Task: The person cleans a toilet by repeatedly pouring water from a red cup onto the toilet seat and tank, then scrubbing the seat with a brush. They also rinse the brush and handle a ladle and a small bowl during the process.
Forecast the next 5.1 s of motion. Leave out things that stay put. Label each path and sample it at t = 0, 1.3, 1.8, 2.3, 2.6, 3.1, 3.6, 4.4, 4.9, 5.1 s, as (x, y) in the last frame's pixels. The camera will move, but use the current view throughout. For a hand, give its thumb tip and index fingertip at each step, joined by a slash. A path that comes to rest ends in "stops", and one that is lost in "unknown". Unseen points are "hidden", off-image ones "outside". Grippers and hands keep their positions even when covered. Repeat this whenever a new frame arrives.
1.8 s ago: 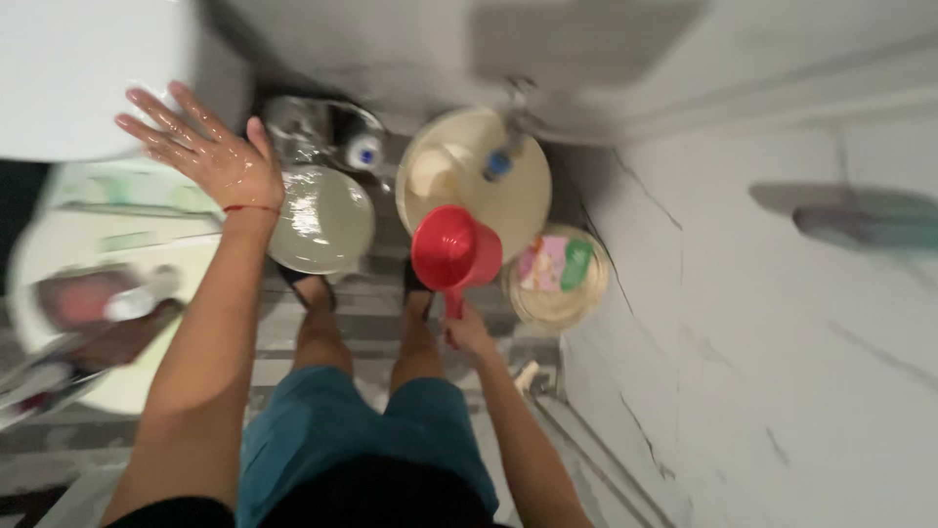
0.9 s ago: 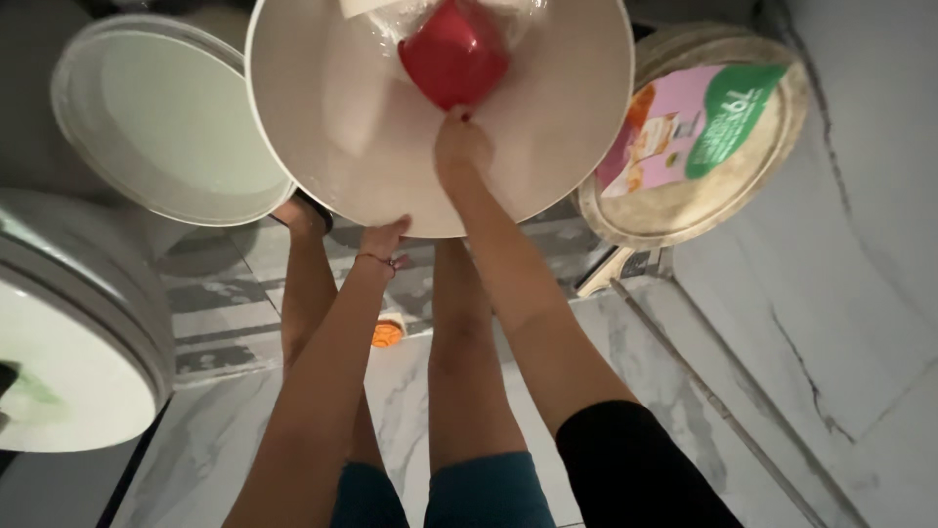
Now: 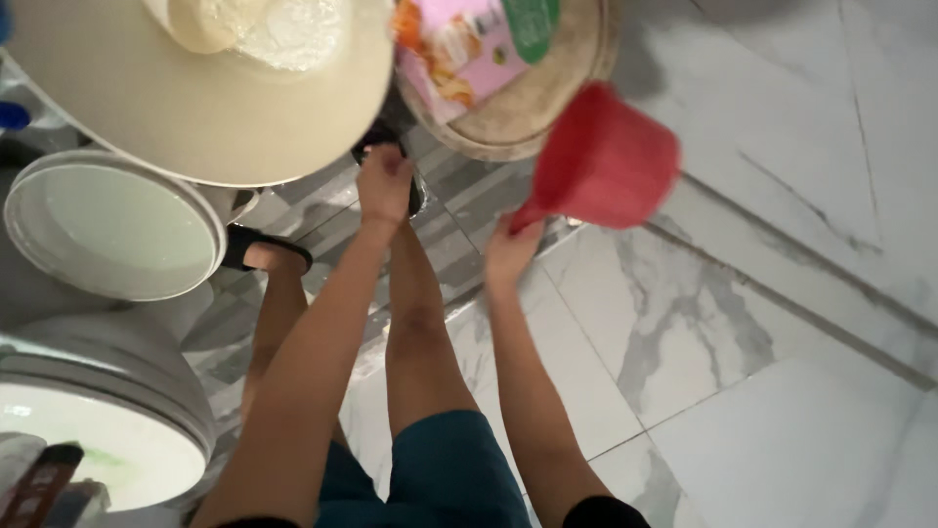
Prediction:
red plastic dipper cup: (605, 161) (624, 148) (668, 146) (706, 144) (637, 119) (562, 46) (513, 24) outside hidden hidden
round beige bucket lid: (507, 62) (500, 68) (532, 70) (543, 95) (321, 178) (148, 242) (153, 221) (19, 315) stops
pink and green refill pouch: (472, 44) (500, 49) (524, 45) (527, 85) (281, 209) (145, 269) (139, 246) outside stops
left hand: (409, 163)/(397, 155) (429, 87)/(369, 50) outside (429, 34)/(413, 2) (261, 264)/(248, 234) (199, 298)/(208, 277) (185, 277)/(205, 271) outside outside outside
right hand: (507, 213)/(519, 210) (545, 145)/(560, 143) (600, 144)/(605, 136) (638, 154)/(636, 137) (543, 197)/(557, 194) (533, 126)/(551, 113) (514, 95)/(524, 101) outside outside outside

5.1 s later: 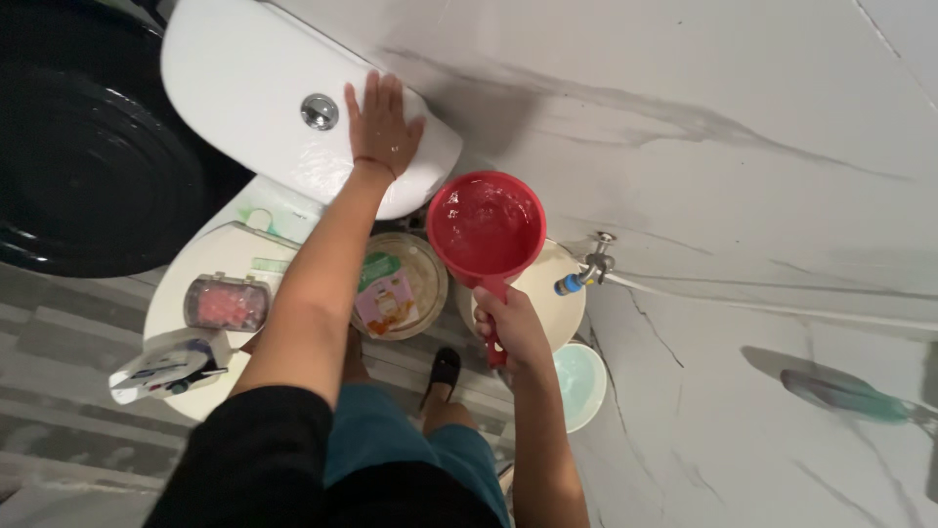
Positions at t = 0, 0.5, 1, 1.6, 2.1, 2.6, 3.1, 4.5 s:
red plastic dipper cup: (487, 230) (467, 173) (484, 209) (439, 187) (412, 190) (456, 224) (454, 165) (560, 373)
left hand: (433, 146)/(421, 101) (433, 127)/(433, 107) (439, 183)/(450, 148) (240, 65)/(180, 43) (401, 187)/(378, 151) (313, 135)/(257, 110) (393, 113)/(367, 66) (458, 392)/(454, 385)
right hand: (479, 292)/(481, 301) (472, 236)/(474, 248) (483, 272)/(487, 270) (472, 258)/(466, 250) (421, 258)/(424, 251) (473, 274)/(469, 263) (397, 254)/(417, 230) (540, 397)/(542, 397)

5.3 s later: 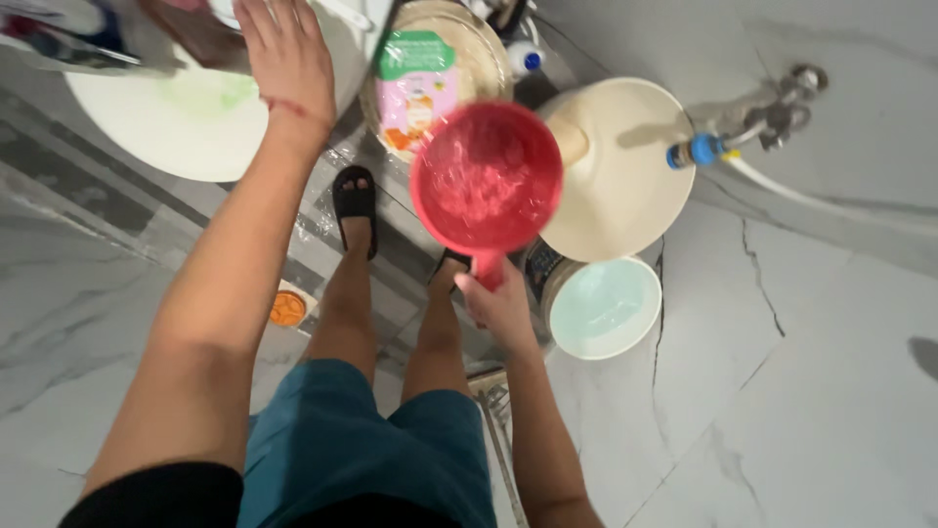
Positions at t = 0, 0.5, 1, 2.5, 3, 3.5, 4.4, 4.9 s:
red plastic dipper cup: (485, 180) (357, 60) (456, 143) outside outside outside outside outside
brown squeeze tube: (198, 35) (198, 35) (198, 35) (198, 35) (198, 35) (198, 35) outside outside
left hand: (306, 42)/outside (336, 38)/(321, 25) (400, 99)/(396, 77) unknown
right hand: (459, 277)/(474, 275) (358, 188)/(376, 173) (447, 248)/(468, 224) (487, 86)/(513, 84) (495, 83)/(515, 83) (473, 133)/(494, 126) (363, 128)/(375, 114) (581, 44)/outside

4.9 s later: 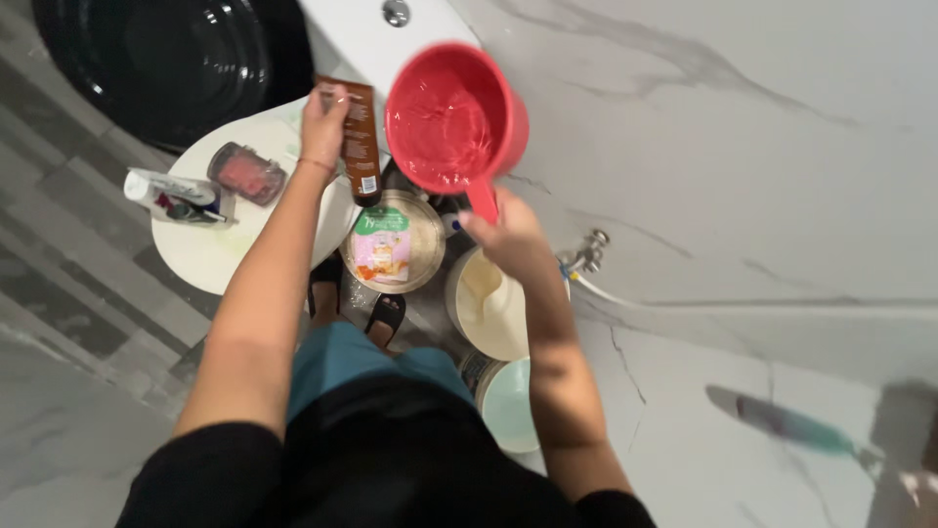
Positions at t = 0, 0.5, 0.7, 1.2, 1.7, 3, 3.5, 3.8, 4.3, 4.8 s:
red plastic dipper cup: (454, 120) (475, 105) (484, 116) (500, 147) (514, 45) (457, 81) (361, 188) (348, 200) (351, 198) (361, 196)
brown squeeze tube: (359, 139) (377, 154) (383, 171) (401, 126) outside hidden hidden hidden hidden hidden
clear soap box with pink soap: (246, 173) (246, 173) (246, 173) (246, 173) (246, 173) (246, 173) (250, 184) (243, 173) (243, 170) (258, 152)
left hand: (344, 86)/(344, 88) (403, 109)/(398, 105) (411, 133)/(407, 125) (413, 74)/(413, 68) outside outside (293, 191)/(252, 224) (285, 166)/(226, 205) (287, 170)/(223, 199) (297, 165)/(229, 178)
right hand: (462, 212)/(471, 196) (480, 178)/(482, 186) (478, 193)/(493, 193) (496, 204)/(499, 213) (482, 142)/(492, 145) (443, 180)/(453, 175) (361, 252)/(368, 244) (347, 255)/(356, 244) (350, 255)/(360, 241) (359, 257)/(369, 249)

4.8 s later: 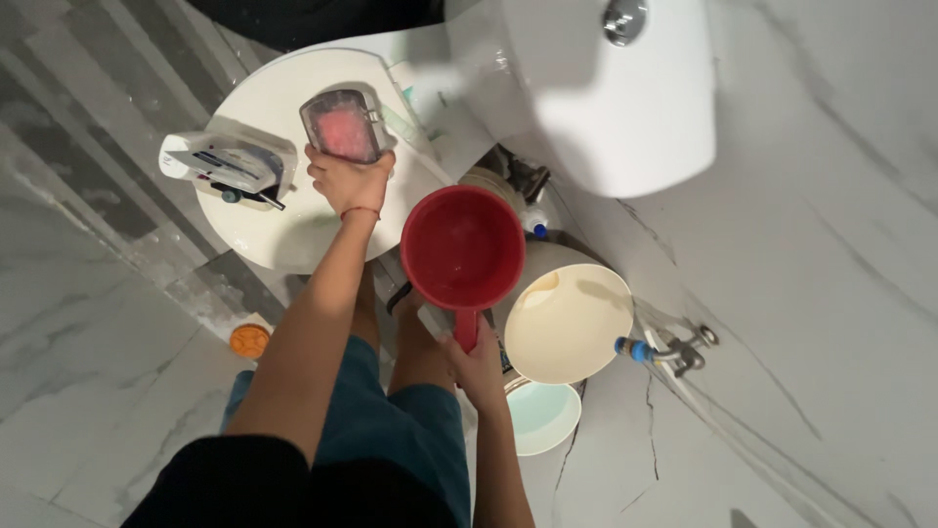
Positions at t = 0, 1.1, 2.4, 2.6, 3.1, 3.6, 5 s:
red plastic dipper cup: (463, 249) (629, 414) (786, 326) (832, 317) (787, 304) (770, 364) (366, 290)
clear soap box with pink soap: (344, 128) (698, 112) (717, 117) (731, 120) (717, 111) (747, 139) (714, 152)
left hand: (389, 156)/(302, 150) (664, 125)/(600, 67) (665, 173)/(731, 128) (677, 185)/(740, 124) (691, 161)/(729, 131) (696, 195)/(741, 132) (293, 201)/(308, 204)
right hand: (442, 338)/(454, 321) (556, 477)/(564, 473) (738, 367)/(730, 372) (743, 348)/(732, 364) (745, 359)/(737, 367) (721, 419)/(718, 421) (393, 387)/(403, 377)

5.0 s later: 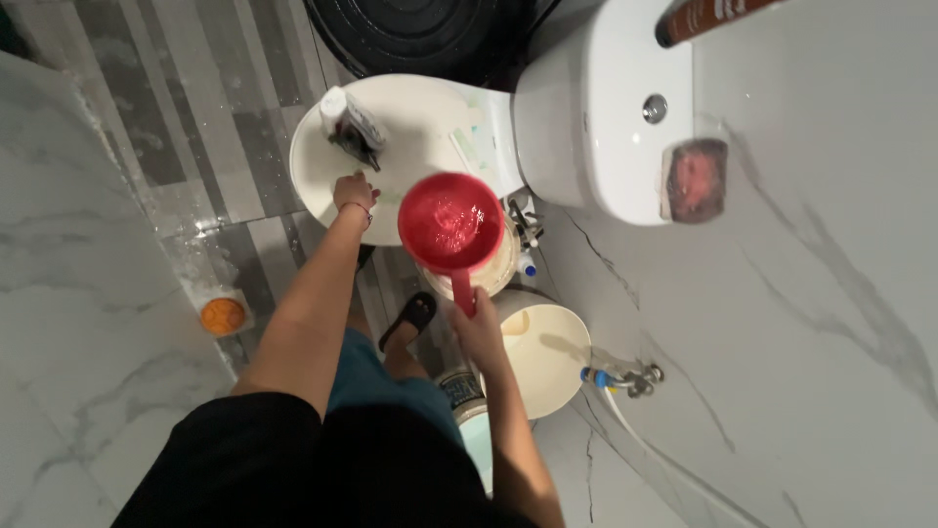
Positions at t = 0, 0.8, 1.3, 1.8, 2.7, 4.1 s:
red plastic dipper cup: (451, 226) (489, 255) (579, 319) (581, 318) (534, 266) (502, 239)
toothbrush holder with toothpaste: (352, 128) (487, 102) (689, 93) hidden hidden hidden
white brush with green bristles: (466, 153) (466, 153) (466, 153) (466, 153) (475, 154) (409, 225)
left hand: (367, 172)/(375, 180) (462, 129)/(451, 140) (675, 77)/(667, 78) (600, 102)/(592, 110) (478, 171)/(443, 166) (379, 225)/(362, 222)
right hand: (448, 308)/(456, 303) (467, 330)/(473, 325) (538, 385)/(543, 387) (540, 368)/(540, 365) (499, 315)/(503, 312) (452, 268)/(463, 263)

